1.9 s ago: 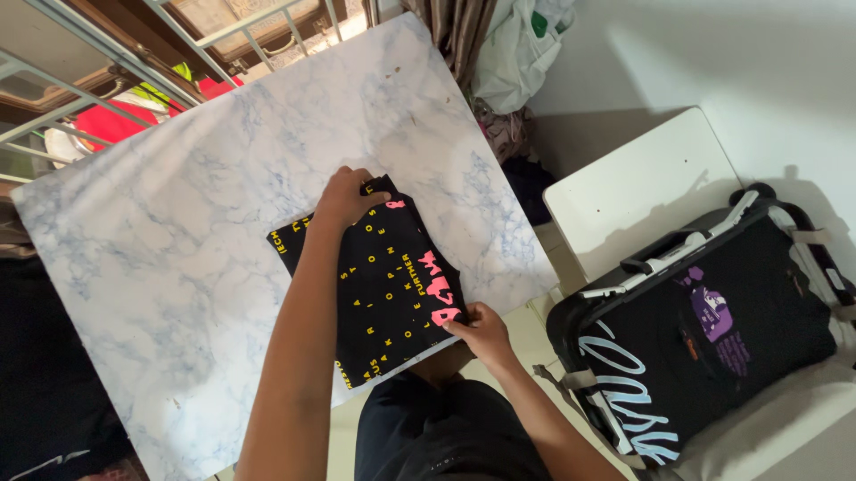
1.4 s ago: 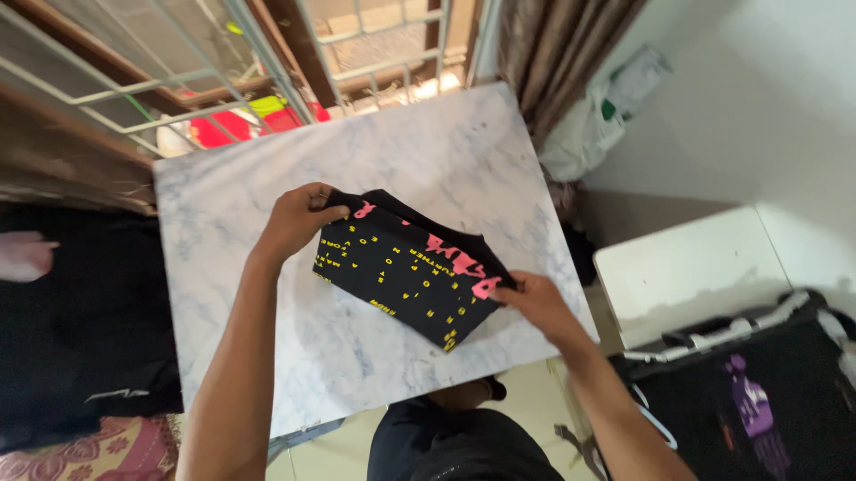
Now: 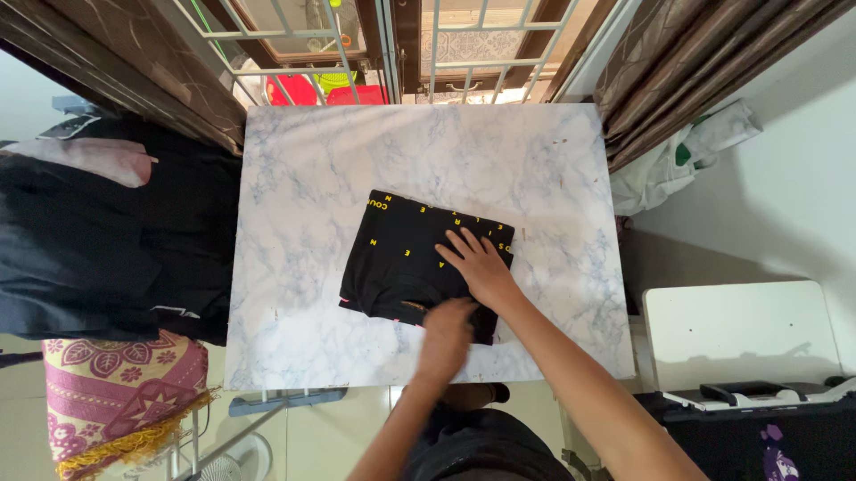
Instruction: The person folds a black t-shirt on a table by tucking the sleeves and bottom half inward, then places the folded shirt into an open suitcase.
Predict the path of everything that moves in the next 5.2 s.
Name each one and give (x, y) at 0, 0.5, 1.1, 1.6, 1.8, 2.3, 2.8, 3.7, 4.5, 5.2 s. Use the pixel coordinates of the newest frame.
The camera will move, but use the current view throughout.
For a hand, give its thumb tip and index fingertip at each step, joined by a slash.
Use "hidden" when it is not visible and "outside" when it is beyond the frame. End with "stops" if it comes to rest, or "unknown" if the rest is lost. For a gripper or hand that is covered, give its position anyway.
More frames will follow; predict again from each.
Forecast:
black t-shirt with yellow letters: (428, 266) (444, 250) (453, 278) (449, 289) (448, 286) (450, 286) (452, 287) (452, 280) stops
left hand: (466, 329)/(473, 303) (428, 314)/(420, 290) (412, 315)/(396, 286) (381, 248)/(371, 234) (375, 235)/(370, 234) (379, 231)/(372, 228) (380, 230)/(371, 229) (412, 304)/(409, 287) (429, 291)/(413, 263) (419, 248)/(402, 218)
right hand: (474, 277)/(442, 247) (480, 308)/(477, 275) (506, 318)/(527, 292) (523, 247)/(534, 245) (522, 241)/(531, 244) (516, 240)/(517, 244) (519, 239)/(523, 240) (466, 318)/(474, 284) (505, 302)/(513, 269) (480, 247)/(505, 219)

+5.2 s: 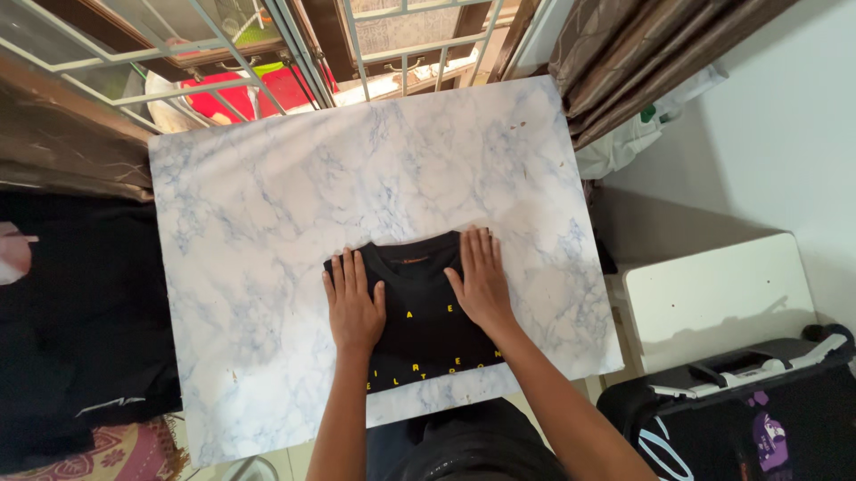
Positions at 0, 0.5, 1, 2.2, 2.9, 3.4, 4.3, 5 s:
left hand: (380, 282)/(354, 252) (380, 278)/(354, 248) (377, 278)/(351, 248) (362, 384)/(351, 369) (364, 378)/(360, 374) (352, 360)/(352, 352) (366, 365)/(364, 367) (366, 373)/(364, 368)
right hand: (446, 268)/(467, 232) (444, 261)/(459, 221) (441, 262)/(458, 223) (426, 347)/(421, 340) (359, 336)/(371, 325) (367, 333)/(375, 324) (350, 347)/(375, 334) (356, 345)/(376, 335)

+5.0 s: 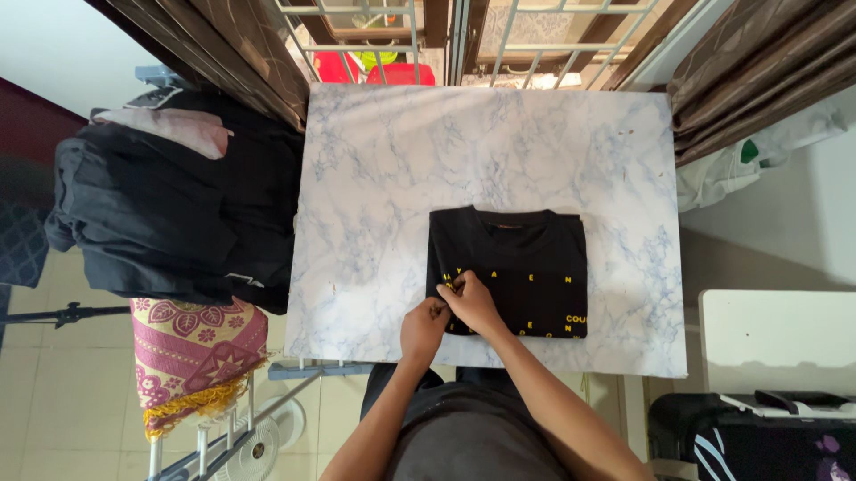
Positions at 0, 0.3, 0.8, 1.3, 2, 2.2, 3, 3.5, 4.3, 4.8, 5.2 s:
left hand: (446, 312)/(443, 310) (453, 310)/(449, 307) (406, 286)/(428, 278) (421, 281)/(438, 279) (449, 281)/(447, 260) (448, 291)/(446, 260) (437, 245)/(427, 224) (436, 221)/(423, 197) (464, 294)/(455, 266) (474, 295)/(450, 262) (488, 303)/(451, 263)
right hand: (441, 288)/(457, 287) (444, 287)/(463, 281) (459, 291)/(470, 279) (455, 291)/(469, 283) (456, 288)/(469, 282) (453, 287)/(468, 276) (444, 313)/(447, 278) (442, 316)/(443, 272) (476, 299)/(477, 272) (490, 315)/(493, 280) (567, 307)/(589, 279)

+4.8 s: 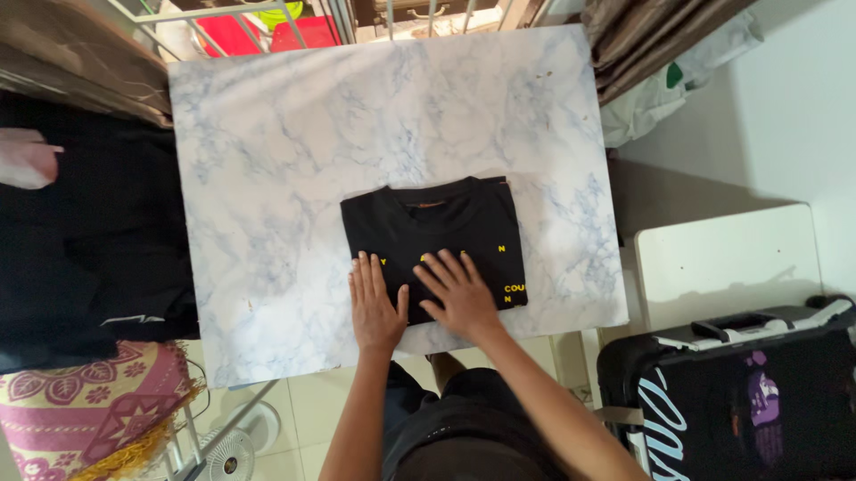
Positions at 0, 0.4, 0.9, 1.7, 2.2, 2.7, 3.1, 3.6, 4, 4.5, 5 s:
black t-shirt with yellow letters: (435, 250) (433, 253) (435, 250) (426, 245) (427, 242) (425, 249) (427, 250) (427, 248) (432, 249) (428, 257) (450, 261)
left hand: (404, 286)/(371, 256) (419, 292)/(371, 257) (393, 282)/(368, 256) (391, 215)/(372, 184) (396, 215)/(372, 184) (391, 213)/(367, 181) (377, 231)/(343, 206) (398, 293)/(371, 263) (369, 280)/(351, 269) (368, 255)/(360, 252) (398, 234)/(394, 234)
right hand: (425, 303)/(421, 266) (502, 277)/(520, 245) (438, 300)/(433, 265) (459, 201)/(478, 165) (455, 201)/(477, 162) (456, 207)/(480, 168) (461, 221)/(486, 181) (473, 292)/(471, 256) (513, 267)/(525, 255) (489, 260)/(497, 264) (511, 273)/(504, 277)

